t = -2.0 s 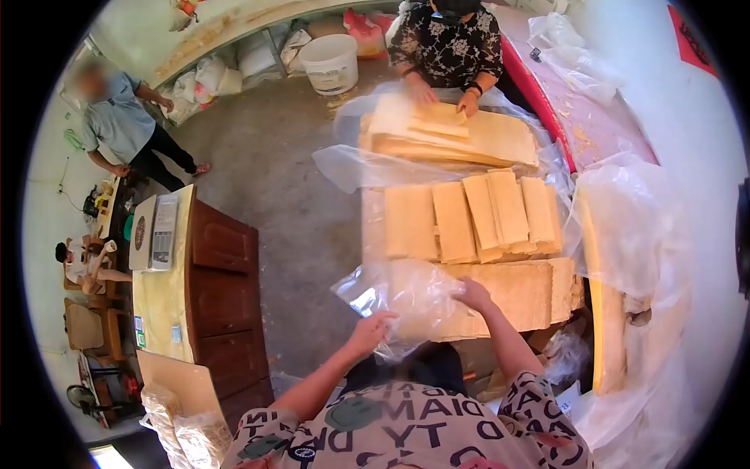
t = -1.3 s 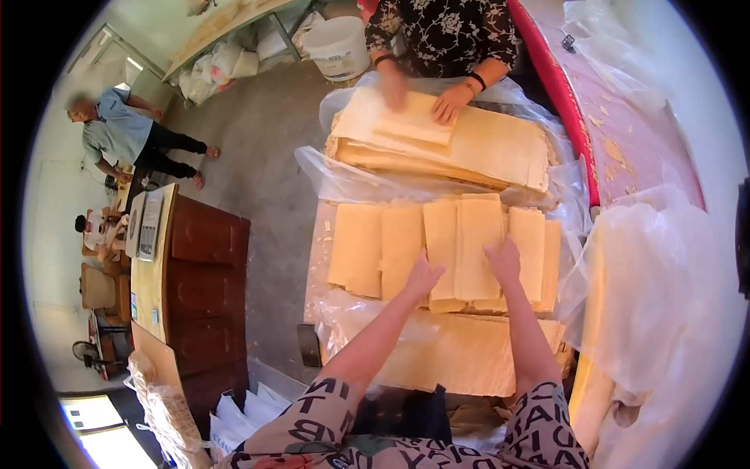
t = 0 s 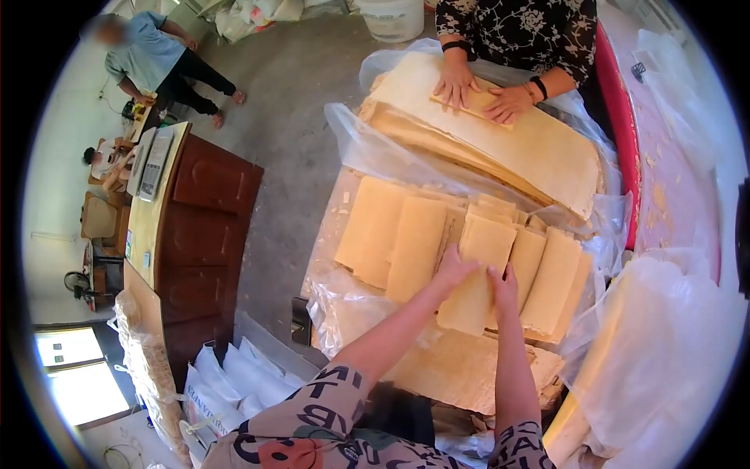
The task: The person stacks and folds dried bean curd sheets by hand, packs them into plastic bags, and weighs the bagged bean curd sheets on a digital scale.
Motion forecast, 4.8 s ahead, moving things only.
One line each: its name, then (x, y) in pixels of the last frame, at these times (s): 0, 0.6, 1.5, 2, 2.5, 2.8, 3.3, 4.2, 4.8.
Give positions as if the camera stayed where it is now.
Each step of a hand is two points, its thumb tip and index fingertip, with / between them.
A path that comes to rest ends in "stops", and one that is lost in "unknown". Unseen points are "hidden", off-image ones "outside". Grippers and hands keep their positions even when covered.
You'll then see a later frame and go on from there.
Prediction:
bundle of folded bean curd sheets: (477, 272) (409, 261) (418, 262) (404, 259) (396, 256) (387, 252) (416, 261) (465, 302) (459, 358)
left hand: (478, 263)/(466, 248) (410, 254)/(408, 241) (419, 251)/(404, 228) (402, 246)/(401, 233) (394, 245)/(395, 234) (383, 243)/(391, 234) (415, 251)/(421, 236) (459, 323)/(440, 268) (446, 366)/(446, 333)
right hand: (488, 269)/(493, 261) (466, 260)/(489, 253) (470, 264)/(477, 260) (451, 258)/(462, 248) (457, 261)/(458, 252) (478, 252)/(477, 246) (464, 247)/(454, 247) (466, 330)/(489, 299) (455, 370)/(471, 338)

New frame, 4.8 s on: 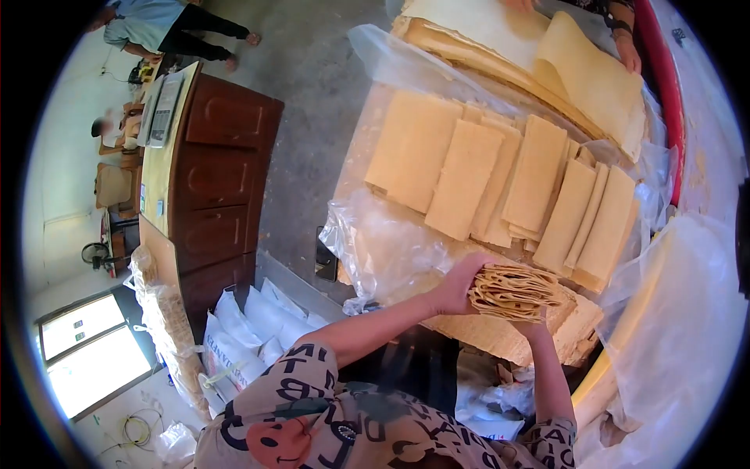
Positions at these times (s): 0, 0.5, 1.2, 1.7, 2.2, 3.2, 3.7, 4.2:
clear plastic bag: (377, 251) (371, 250) (359, 231) (342, 223) (360, 213) (341, 270) (388, 272) (425, 250)
bundle of folded bean curd sheets: (513, 292) (480, 306) (428, 301) (403, 301) (414, 288) (386, 261) (398, 275) (412, 256)
bundle of folded bean curd sheets: hidden hidden hidden hidden (608, 224) (608, 224) (608, 224) (581, 223)
left hand: (495, 302)/(498, 262) (398, 310)/(376, 276) (347, 301)/(349, 289) (318, 260)/(326, 256) (308, 287)/(306, 278) (362, 325)/(383, 327) (398, 298)/(403, 255) (534, 238)/(530, 221)
right hand: (499, 309)/(518, 273) (483, 311)/(490, 283) (425, 299)/(425, 269) (405, 308)/(409, 275) (413, 276)/(418, 251) (382, 259)/(378, 239) (596, 239)/(619, 235) (575, 235)/(603, 232)

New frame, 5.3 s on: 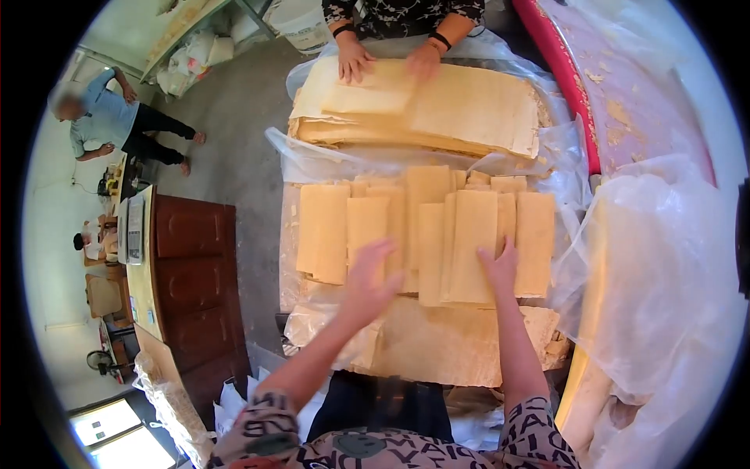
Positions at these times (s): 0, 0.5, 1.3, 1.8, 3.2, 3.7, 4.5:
clear plastic bag: (326, 331) (326, 331) (326, 331) (326, 331) (326, 316) (315, 333) (318, 359)
bundle of folded bean curd sheets: (334, 337) (334, 337) (334, 337) (334, 337) (334, 337) (321, 342) (308, 370)
bundle of folded bean curd sheets: (472, 246) (469, 250) (463, 250) (481, 245) (462, 298) (400, 362) (359, 359)
left hand: (402, 279)/(393, 246) (427, 274)/(410, 259) (455, 266)/(435, 245) (423, 239)/(404, 218) (396, 325)/(386, 297) (301, 323)/(304, 325) (373, 417)/(363, 378)
right hand: (481, 252)/(509, 237) (486, 250)/(494, 243) (487, 248)/(483, 243) (489, 250)/(489, 237) (476, 304)/(475, 283) (416, 366)/(413, 343) (359, 360)/(358, 338)

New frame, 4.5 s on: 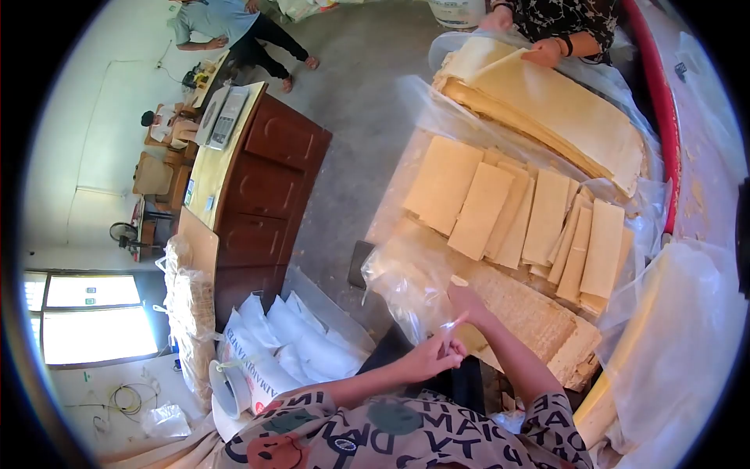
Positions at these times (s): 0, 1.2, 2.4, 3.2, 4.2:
clear plastic bag: (410, 291) (431, 311) stops
bundle of folded bean curd sheets: (407, 295) (439, 301) stops
bundle of folded bean curd sheets: (602, 249) (602, 246) (566, 254) (548, 245) (540, 238)
left hand: (459, 357)/(461, 317) (522, 269)/(532, 243) (564, 255)/(558, 238) (543, 244)/(534, 229) (536, 236)/(530, 224)
right hand: (439, 308)/(443, 288) (598, 257)/(618, 253) (594, 262)/(596, 262) (606, 260)/(602, 255) (573, 250)/(574, 254)

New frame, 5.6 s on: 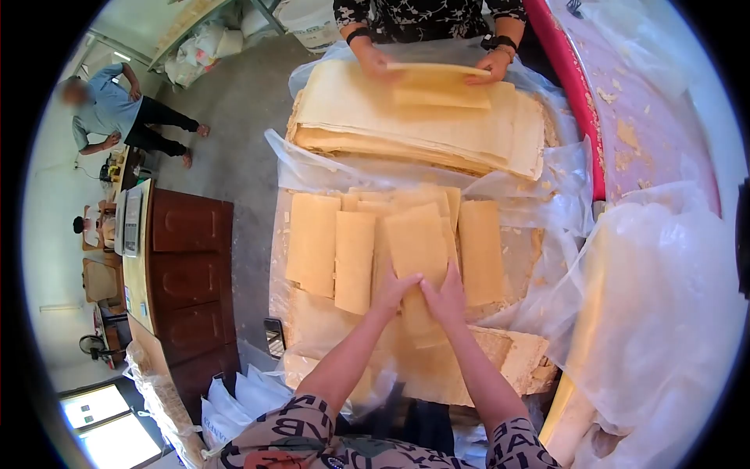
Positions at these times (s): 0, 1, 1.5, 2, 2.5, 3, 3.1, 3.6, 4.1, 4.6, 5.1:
clear plastic bag: (342, 382) (342, 382) (342, 382) (342, 382) (342, 382) (327, 380) (321, 384) (315, 380) (317, 384) (300, 399) (307, 389)
bundle of folded bean curd sheets: (313, 376) (313, 376) (313, 376) (313, 376) (313, 376) (321, 386) (306, 382) (300, 383) (302, 389) hidden hidden
bundle of folded bean curd sheets: (422, 267) (450, 337) (456, 338) (449, 339) (464, 357) (437, 375) (423, 395) (394, 375) (374, 382) (322, 393) (328, 387)
left hand: (420, 275)/(407, 253) (440, 360)/(436, 311) (426, 311)/(442, 309) (431, 350)/(428, 313) (414, 397)/(395, 346) (322, 380)/(323, 378) (311, 387)/(314, 387) (330, 430)/(328, 416) (362, 446)/(369, 422) (352, 458)/(372, 436) (337, 448)/(347, 443)
right hand: (427, 282)/(459, 259) (454, 359)/(469, 325) (478, 341)/(473, 321) (468, 338)/(474, 312) (474, 365)/(467, 339) (433, 389)/(431, 353) (408, 407)/(401, 369) (367, 398)/(354, 369) (335, 390)/(333, 357) (285, 403)/(261, 385) (438, 273)/(453, 250)

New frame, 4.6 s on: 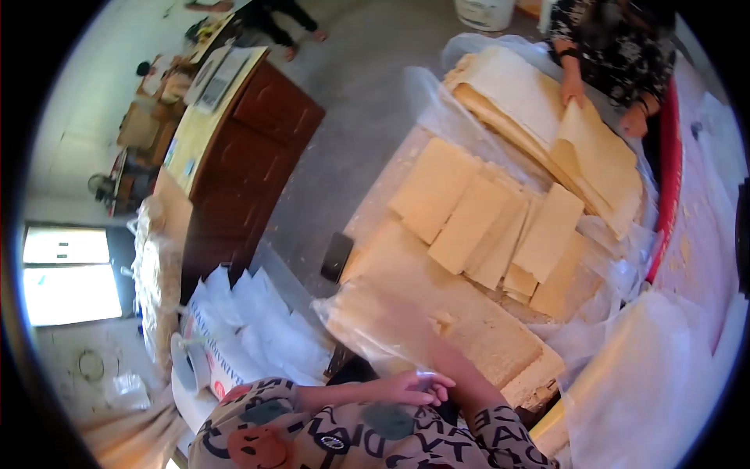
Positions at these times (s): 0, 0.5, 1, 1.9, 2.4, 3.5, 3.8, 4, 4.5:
clear plastic bag: (375, 328) (384, 321) (399, 318) (421, 314) stops
bundle of folded bean curd sheets: (384, 329) (391, 326) (397, 323) (416, 323) stops
bundle of folded bean curd sheets: (550, 232) (550, 232) (559, 248) (557, 269) (539, 251) (468, 224) (462, 219) (460, 217) (494, 237)
left hand: (431, 403)/(453, 385) (408, 390)/(413, 388) (416, 388)/(420, 389) (545, 278)/(541, 260) (519, 242)/(506, 228) (457, 222)/(451, 201) (448, 215)/(446, 206) (453, 211)/(454, 208) (487, 240)/(480, 226)
right hand: (368, 328)/(357, 300) (532, 269)/(549, 257) (564, 257)/(563, 249) (564, 272)/(561, 270) (552, 257)/(556, 249) (480, 243)/(501, 238) (467, 226)/(482, 226) (463, 226)/(484, 224) (500, 246)/(514, 240)

